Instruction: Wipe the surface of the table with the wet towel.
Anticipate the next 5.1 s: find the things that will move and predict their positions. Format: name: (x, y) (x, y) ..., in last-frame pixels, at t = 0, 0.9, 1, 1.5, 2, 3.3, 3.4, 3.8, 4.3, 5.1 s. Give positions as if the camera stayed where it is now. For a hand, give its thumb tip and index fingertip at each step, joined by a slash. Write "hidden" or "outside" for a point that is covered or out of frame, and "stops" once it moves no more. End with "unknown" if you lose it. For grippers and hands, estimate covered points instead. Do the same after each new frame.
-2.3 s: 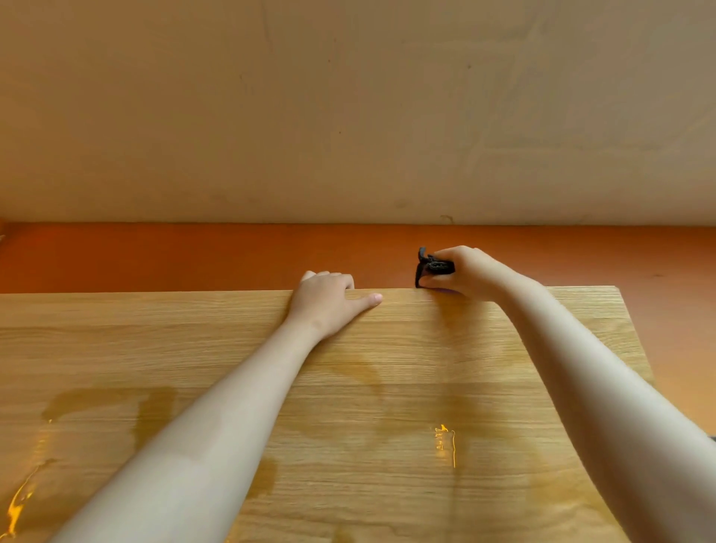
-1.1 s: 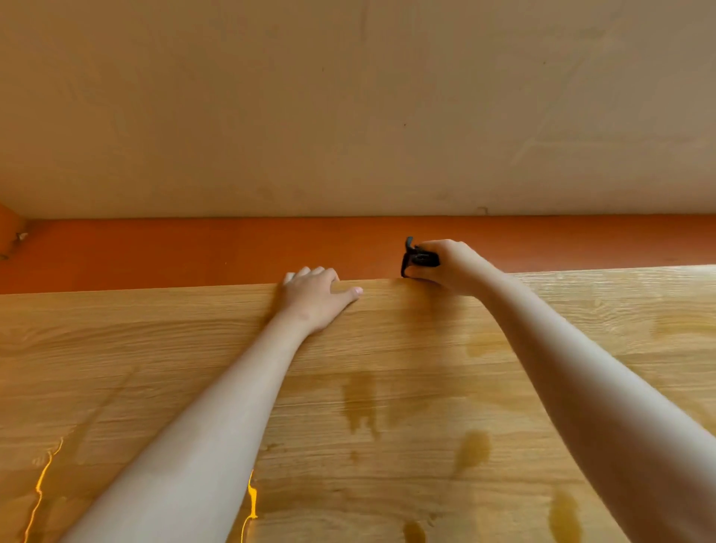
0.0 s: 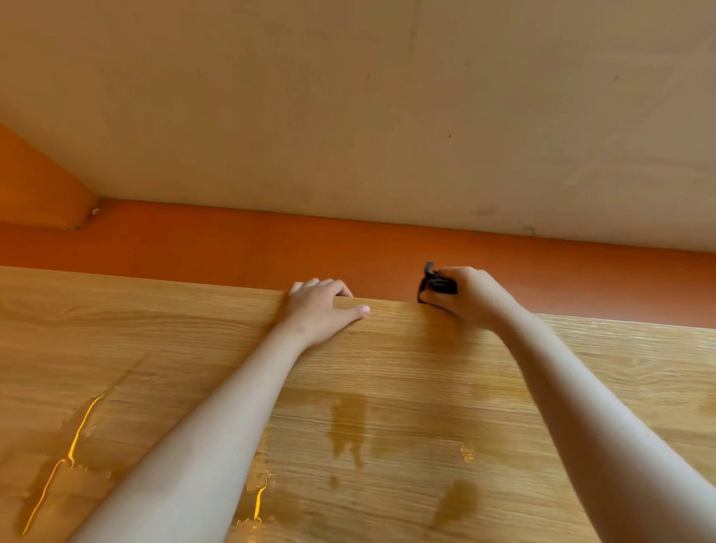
dark purple towel: (439, 284) (268, 270) (220, 266) (264, 270) (183, 261) (32, 252) (53, 255) outside outside outside
left hand: (369, 304)/(354, 299) (183, 289)/(178, 296) (191, 290)/(183, 292) (195, 287)/(187, 289) (31, 303)/(30, 279) outside outside outside outside outside
right hand: (423, 295)/(428, 288) (251, 279)/(264, 267) (201, 275)/(218, 261) (247, 282)/(262, 277) (162, 274)/(183, 265) (16, 263)/(37, 253) (34, 265)/(53, 258) outside outside outside

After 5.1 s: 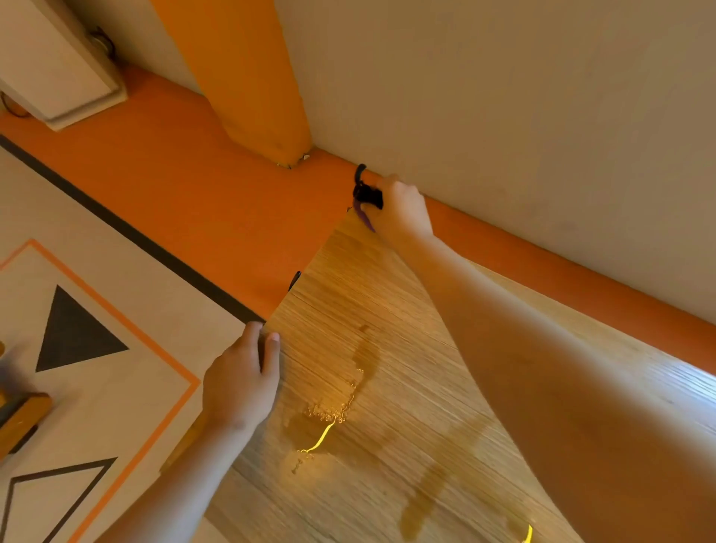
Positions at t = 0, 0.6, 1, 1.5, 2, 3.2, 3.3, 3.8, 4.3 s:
dark purple towel: (366, 198) (382, 241) (397, 226) (385, 224) (305, 306) (307, 265) (310, 258) (194, 423) (165, 465)
left hand: (275, 332)/(272, 340) (280, 331)/(273, 343) (275, 331)/(271, 345) (275, 330)/(270, 348) (272, 330)/(269, 349) (194, 439)/(180, 435) (193, 440)/(181, 435) (200, 471)/(191, 462) (219, 513)/(241, 505)
right hand: (368, 204)/(368, 201) (381, 246)/(380, 237) (398, 231)/(400, 219) (385, 229)/(387, 225) (304, 315)/(303, 315) (308, 271)/(312, 279) (315, 263)/(317, 269) (191, 433)/(192, 416) (158, 475)/(161, 455)

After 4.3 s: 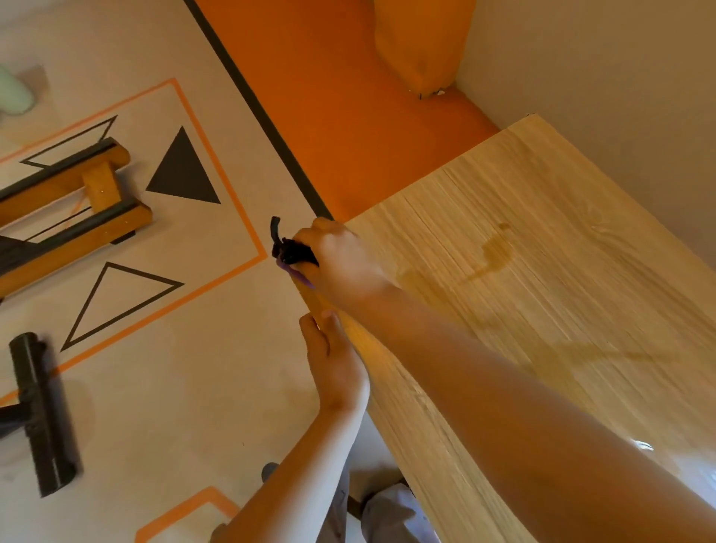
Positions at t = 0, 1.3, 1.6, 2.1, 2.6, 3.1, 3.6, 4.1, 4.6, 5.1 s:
dark purple towel: (294, 254) (339, 272) (497, 197) (438, 214) (441, 230) (600, 158) (598, 183) (499, 233) (364, 309) (471, 239)
right hand: (290, 257)/(292, 247) (340, 275)/(335, 258) (499, 204)/(495, 202) (436, 221)/(431, 224) (438, 236)/(433, 230) (601, 163)/(604, 162) (595, 190)/(597, 181) (490, 242)/(487, 244) (359, 309)/(364, 295) (471, 249)/(468, 248)

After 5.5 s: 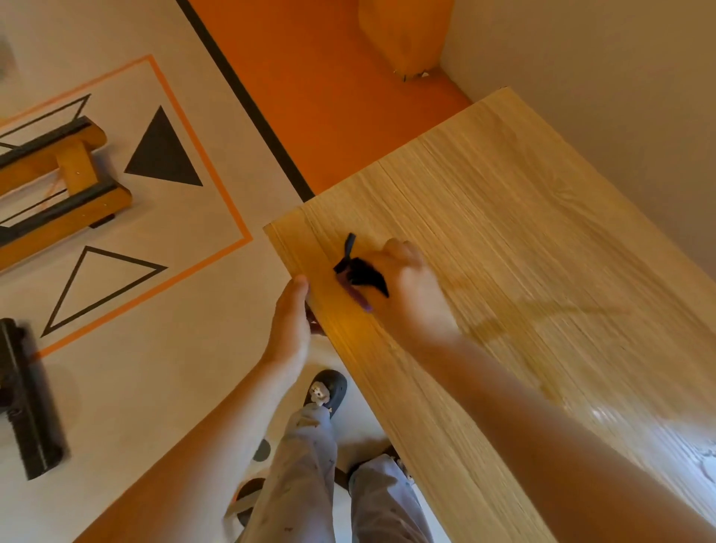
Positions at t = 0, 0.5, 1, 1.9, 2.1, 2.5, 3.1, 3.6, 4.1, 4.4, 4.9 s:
dark purple towel: (361, 278) (320, 320) (352, 323) (409, 314) (528, 202) (450, 272) (617, 171) (580, 199) (553, 223) (555, 227) (652, 198)
left hand: (304, 274)/(329, 277) (302, 279)/(328, 288) (302, 276)/(339, 278) (292, 276)/(309, 287) (293, 276)/(309, 291) (292, 272)/(302, 292) (292, 275)/(301, 293) (294, 276)/(302, 297) (408, 210)/(409, 163) (444, 206)/(455, 178) (442, 205)/(450, 176)
right hand: (355, 278)/(355, 269) (315, 329)/(312, 306) (350, 331)/(350, 318) (407, 318)/(405, 311) (522, 212)/(519, 219) (445, 279)/(442, 275) (617, 168)/(624, 167) (582, 200)/(591, 199) (552, 228)/(562, 228) (553, 228)/(565, 233) (655, 199)/(660, 208)

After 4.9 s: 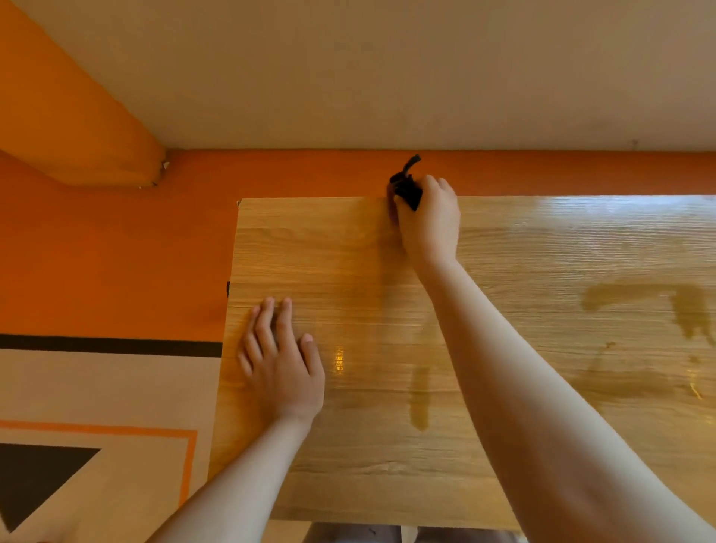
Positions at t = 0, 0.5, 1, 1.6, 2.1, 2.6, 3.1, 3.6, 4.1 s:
dark purple towel: (404, 190) (336, 228) (476, 237) (505, 259) (389, 302) (333, 342) (463, 322) (450, 328) (359, 423)
right hand: (406, 192)/(414, 190) (338, 232)/(348, 224) (470, 242)/(480, 237) (497, 263)/(506, 256) (381, 305)/(391, 294) (333, 343)/(342, 332) (454, 328)/(462, 318) (446, 335)/(453, 328) (362, 439)/(369, 419)

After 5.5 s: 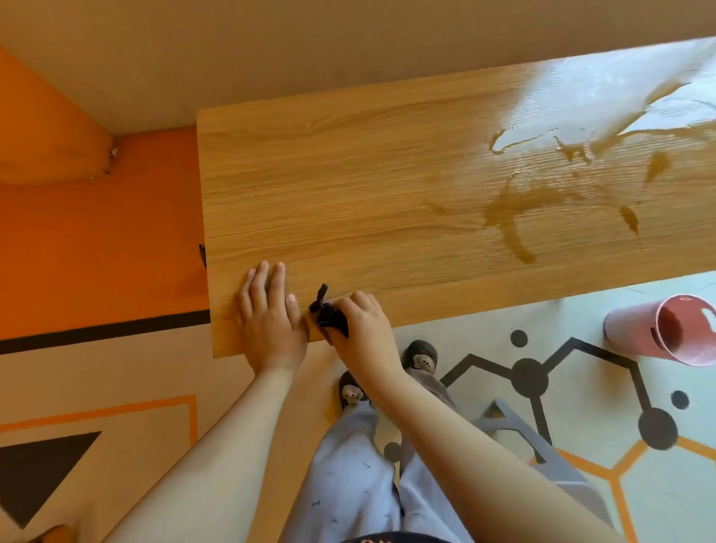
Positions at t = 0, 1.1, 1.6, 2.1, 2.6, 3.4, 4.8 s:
dark purple towel: (328, 317) (520, 271) (444, 294) (435, 156) (407, 147) (388, 90) (442, 150)
left hand: (286, 295)/(277, 268) (362, 256)/(348, 229) (365, 252)/(347, 227) stops
right hand: (328, 323)/(334, 310) (516, 274)/(522, 270) (445, 307)/(447, 287) (437, 166)/(440, 158) (409, 153)/(404, 144) (389, 91)/(391, 86) (444, 153)/(448, 147)

